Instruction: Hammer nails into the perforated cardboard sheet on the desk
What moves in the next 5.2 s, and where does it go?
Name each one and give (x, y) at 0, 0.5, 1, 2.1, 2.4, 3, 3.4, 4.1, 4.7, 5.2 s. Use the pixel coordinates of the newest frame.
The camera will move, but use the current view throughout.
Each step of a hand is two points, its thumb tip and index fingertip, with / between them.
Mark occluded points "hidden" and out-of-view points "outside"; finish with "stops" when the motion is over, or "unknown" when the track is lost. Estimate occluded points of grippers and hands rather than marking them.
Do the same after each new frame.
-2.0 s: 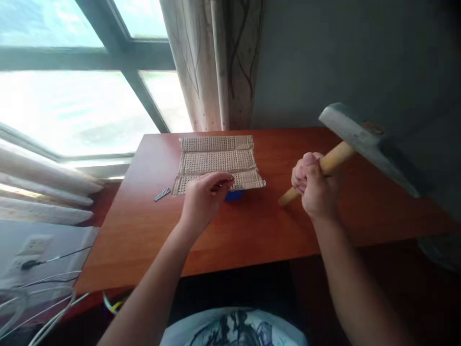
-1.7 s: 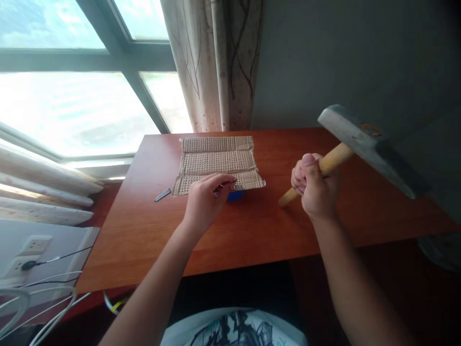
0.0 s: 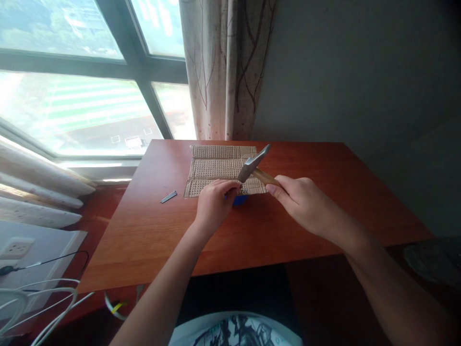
hammer with wooden handle: (258, 171) (258, 173) (254, 175) (257, 173) (318, 151) (337, 165) (336, 166) (332, 167) (337, 168) (338, 170)
steel nail: (169, 197) (169, 197) (169, 197) (169, 197) (169, 197) (169, 197) (170, 192) (227, 190) (235, 188) (235, 188)
left hand: (234, 190)/(241, 190) (235, 190)/(240, 192) (234, 194)/(236, 192) (234, 194)/(237, 192) (207, 191)/(212, 186) (171, 199)/(171, 198) (174, 202)/(172, 206) (225, 192)/(225, 190) (232, 190)/(233, 190) (233, 189)/(234, 189)
right hand: (266, 186)/(283, 202) (266, 188)/(281, 203) (264, 189)/(278, 203) (264, 189)/(278, 201) (296, 161)/(304, 184) (310, 168)/(310, 189) (310, 169)/(310, 192) (304, 171)/(306, 192) (307, 172)/(308, 193) (309, 173)/(310, 193)

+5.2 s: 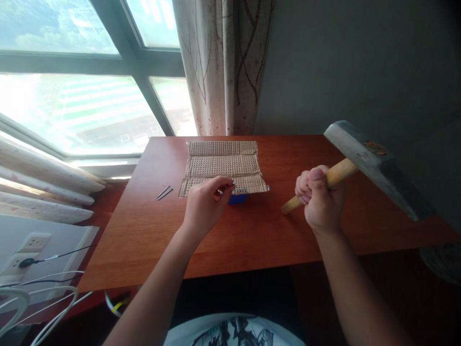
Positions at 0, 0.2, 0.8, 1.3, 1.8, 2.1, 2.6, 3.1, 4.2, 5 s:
hammer with wooden handle: (350, 166) (350, 166) (350, 167) (306, 164) (258, 167) (251, 173) (255, 171) (251, 175) (258, 170) (344, 161)
left hand: (231, 188)/(232, 188) (230, 188)/(233, 188) (231, 188)/(233, 187) (233, 188)/(234, 187) (232, 188)/(235, 189) (232, 189)/(235, 191) (232, 189)/(236, 190) (230, 192)/(233, 190) (230, 192)/(233, 190) (160, 186)/(162, 180)
right hand: (314, 170)/(316, 193) (315, 169)/(316, 193) (314, 169)/(316, 192) (288, 172)/(296, 189) (263, 184)/(286, 200) (259, 188)/(277, 202) (259, 187)/(277, 202) (258, 189)/(274, 204) (262, 187)/(281, 199) (310, 163)/(313, 188)

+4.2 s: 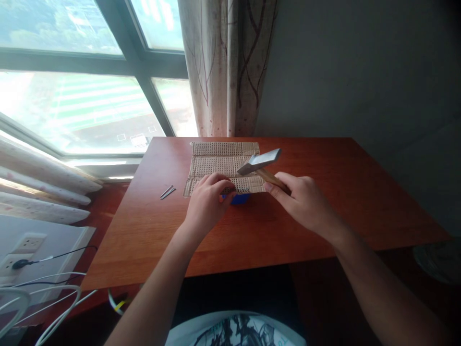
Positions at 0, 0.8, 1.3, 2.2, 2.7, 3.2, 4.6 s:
hammer with wooden handle: (261, 170) (342, 163) (335, 165) (341, 166) (345, 167) (347, 168) (349, 168)
steel nail: (169, 194) (169, 194) (171, 192) (181, 188) (234, 186) stops
left hand: (233, 192)/(235, 190) (165, 186)/(165, 180) (171, 192)/(170, 193) (182, 192)/(176, 186) (231, 187)/(233, 187) stops
right hand: (265, 186)/(283, 199) (311, 164)/(313, 188) (303, 167)/(309, 189) (307, 166)/(313, 188) (307, 167)/(313, 191) (311, 167)/(315, 190) (311, 168)/(316, 191)

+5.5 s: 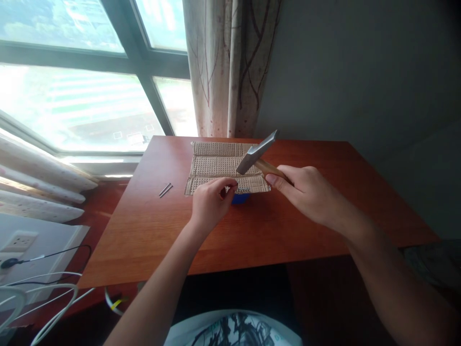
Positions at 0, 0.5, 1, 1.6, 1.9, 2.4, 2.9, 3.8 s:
hammer with wooden handle: (261, 163) (251, 173) (254, 172) (253, 174) (249, 176) (247, 180) (316, 155) (344, 170)
left hand: (234, 187)/(236, 188) (233, 188)/(235, 188) (232, 189)/(235, 189) (230, 192)/(232, 190) (231, 192)/(233, 191) (231, 193)/(232, 192) (215, 188)/(218, 186) (171, 191)/(170, 191)
right hand: (266, 177)/(288, 192) (261, 185)/(277, 198) (260, 185)/(276, 199) (260, 185)/(275, 200) (258, 188)/(270, 202) (255, 193)/(264, 203) (296, 157)/(305, 179) (315, 168)/(313, 192)

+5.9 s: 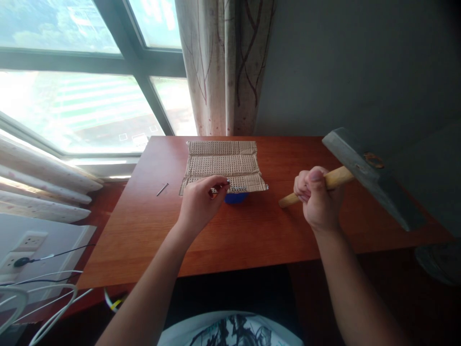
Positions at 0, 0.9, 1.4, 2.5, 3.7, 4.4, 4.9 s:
hammer with wooden handle: (348, 173) (344, 174) (275, 168) (249, 167) (246, 173) (242, 176) (242, 177)
right hand: (311, 171)/(314, 195) (308, 170)/(311, 194) (269, 185)/(272, 186) (257, 180)/(276, 192) (253, 187)/(266, 197) (250, 188)/(261, 198) (250, 190)/(261, 198)

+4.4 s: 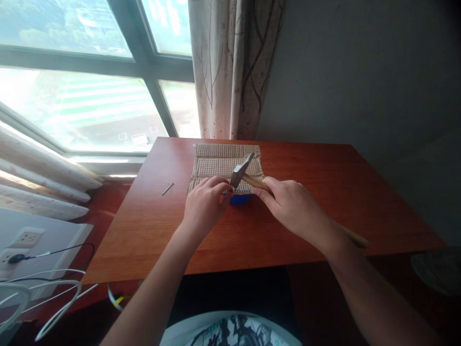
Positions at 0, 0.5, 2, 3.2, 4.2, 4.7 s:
hammer with wooden handle: (248, 178) (248, 179) (329, 169) (334, 171) (250, 172) (248, 176)
steel nail: (168, 189) (168, 189) (163, 179) (232, 186) stops
left hand: (230, 193)/(231, 193) (229, 194)/(232, 193) (166, 182)/(165, 179) (230, 188)/(229, 188) stops
right hand: (255, 190)/(265, 199) (256, 192)/(265, 200) (303, 171)/(302, 190) (307, 171)/(307, 190) (256, 183)/(272, 194) (254, 187)/(269, 199)

